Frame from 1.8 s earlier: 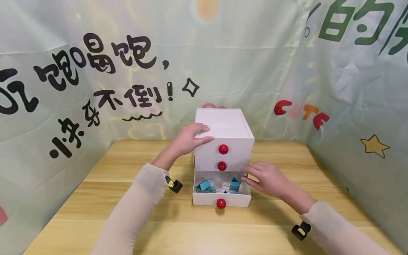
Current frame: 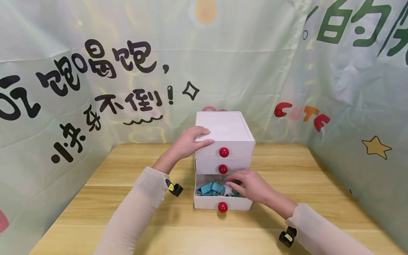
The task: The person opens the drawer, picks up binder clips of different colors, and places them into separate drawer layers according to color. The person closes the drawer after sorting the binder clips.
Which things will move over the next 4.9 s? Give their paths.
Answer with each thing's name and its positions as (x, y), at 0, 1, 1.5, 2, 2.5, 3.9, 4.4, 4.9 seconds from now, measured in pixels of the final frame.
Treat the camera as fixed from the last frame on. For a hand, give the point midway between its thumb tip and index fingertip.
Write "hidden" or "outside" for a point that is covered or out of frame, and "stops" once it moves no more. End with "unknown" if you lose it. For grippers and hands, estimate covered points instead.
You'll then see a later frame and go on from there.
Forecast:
white drawer with red knob: (222, 198) (222, 198) (222, 198) (223, 197) (223, 197) (222, 185) (222, 181) (222, 181)
right hand: (230, 186) (236, 201) (235, 212) (228, 212) (225, 207) (224, 190) (224, 185) (227, 184)

